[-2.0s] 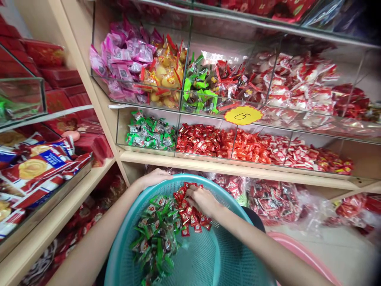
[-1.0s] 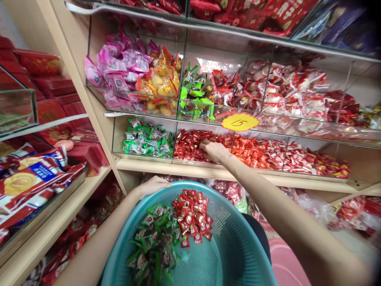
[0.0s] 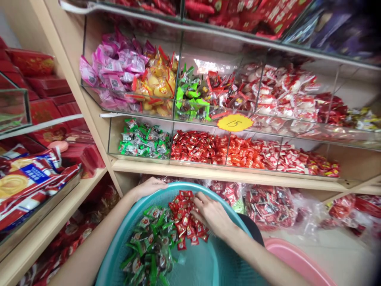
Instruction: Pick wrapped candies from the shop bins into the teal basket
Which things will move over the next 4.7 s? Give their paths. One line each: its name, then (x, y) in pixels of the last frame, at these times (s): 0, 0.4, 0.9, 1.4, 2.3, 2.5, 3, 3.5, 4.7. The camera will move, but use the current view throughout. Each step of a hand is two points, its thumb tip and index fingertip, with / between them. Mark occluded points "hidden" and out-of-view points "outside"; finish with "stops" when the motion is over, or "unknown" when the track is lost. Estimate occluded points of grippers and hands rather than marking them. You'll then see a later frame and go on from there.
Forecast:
teal plastic basket: (182, 251) (186, 236) (190, 221) (193, 209) (194, 213) (194, 214) (192, 251) (191, 251) (193, 212)
red wrapped candy: hidden hidden hidden hidden hidden (202, 140) (208, 208) (194, 206) hidden
right hand: (196, 209)/(195, 204) (228, 214)/(224, 212) (234, 226)/(230, 225) (236, 202)/(231, 204) (197, 148)/(199, 137) (200, 147)/(202, 134) (212, 217)/(206, 195) (207, 225)/(193, 204) (205, 147)/(201, 147)

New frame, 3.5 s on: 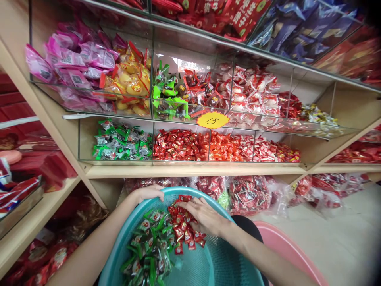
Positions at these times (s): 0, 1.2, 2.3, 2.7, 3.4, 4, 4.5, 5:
teal plastic basket: (180, 252) (180, 212) (181, 255) (178, 233) (177, 226) (181, 245) (182, 244) (181, 249)
red wrapped candy: hidden (186, 142) (200, 210) (194, 203) hidden hidden hidden hidden
red wrapped candy: hidden hidden hidden hidden hidden (193, 181) (196, 199) (195, 195)
right hand: (194, 223)/(179, 204) (188, 146)/(185, 146) (201, 212)/(205, 212) (198, 203)/(201, 208) unknown

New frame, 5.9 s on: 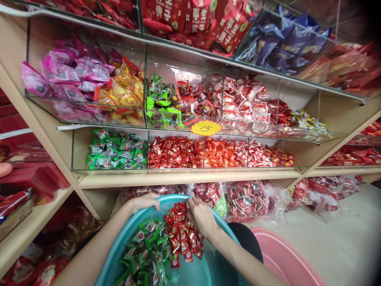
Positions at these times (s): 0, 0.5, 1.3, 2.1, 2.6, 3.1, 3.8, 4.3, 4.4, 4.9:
teal plastic basket: (176, 255) (176, 224) (179, 237) (180, 269) (180, 279) (180, 273) (179, 259) (179, 262) (181, 266) (178, 272)
red wrapped candy: hidden hidden (188, 148) (194, 207) (189, 213) (167, 204) hidden hidden hidden hidden
red wrapped candy: hidden hidden hidden hidden hidden hidden hidden (184, 152) (186, 152) (179, 205)
right hand: (193, 208)/(189, 206) (188, 171)/(186, 168) (189, 156)/(187, 151) (198, 207)/(194, 201) (190, 217)/(189, 208) (170, 214)/(167, 206) (182, 158)/(184, 158) (182, 154)/(188, 152) (184, 154)/(190, 152) (180, 209)/(183, 204)

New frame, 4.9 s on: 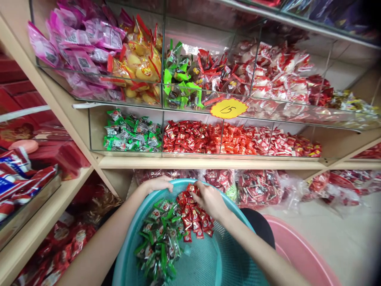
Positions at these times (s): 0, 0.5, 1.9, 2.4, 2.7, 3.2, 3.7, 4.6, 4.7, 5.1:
teal plastic basket: (192, 247) (189, 233) (189, 237) (189, 237) (188, 236) (188, 234) (188, 233) (189, 219) stops
red wrapped candy: hidden hidden (194, 138) (198, 164) (210, 194) (207, 191) (202, 194) hidden hidden hidden
right hand: (193, 192)/(196, 188) (187, 195)/(192, 190) (189, 141)/(192, 142) (201, 170)/(201, 166) (214, 199)/(213, 192) (210, 197)/(210, 191) (206, 197)/(205, 194) (202, 165)/(202, 162) (199, 147)/(199, 145) (192, 141)/(196, 138)

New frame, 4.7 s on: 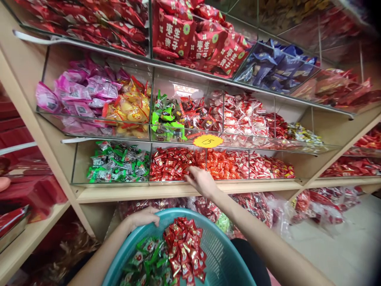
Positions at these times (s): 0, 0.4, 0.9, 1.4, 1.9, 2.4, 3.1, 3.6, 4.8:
teal plastic basket: (179, 260) (178, 258) outside outside outside outside outside (177, 276) (177, 282)
red wrapped candy: hidden (185, 164) (188, 176) (186, 218) (175, 218) (173, 219) (174, 224) hidden hidden
right hand: (187, 176)/(187, 174) (181, 168)/(185, 165) (189, 175)/(186, 177) (189, 217)/(189, 219) (179, 216)/(177, 218) (179, 217)/(176, 219) (181, 222)/(179, 226) (177, 200)/(176, 201) (198, 222)/(194, 214)

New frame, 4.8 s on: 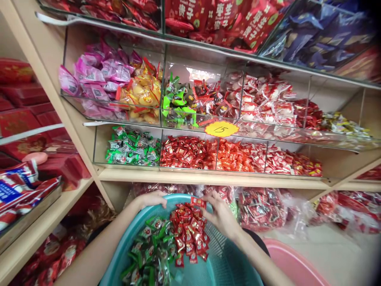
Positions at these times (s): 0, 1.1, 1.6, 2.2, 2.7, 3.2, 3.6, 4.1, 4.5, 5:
teal plastic basket: (182, 256) (181, 258) (180, 255) (178, 233) (180, 218) (182, 234) (182, 257) (182, 260) stops
red wrapped candy: hidden hidden hidden hidden (182, 150) (186, 147) (197, 206) (180, 212) (180, 204) (181, 208)
right hand: (204, 208)/(200, 200) (211, 208)/(208, 208) (206, 210)/(200, 208) (224, 215)/(222, 200) (181, 155)/(180, 148) (185, 152)/(184, 146) (199, 210)/(192, 200) (184, 218)/(181, 213) (183, 206)/(180, 202) (183, 205)/(183, 204)

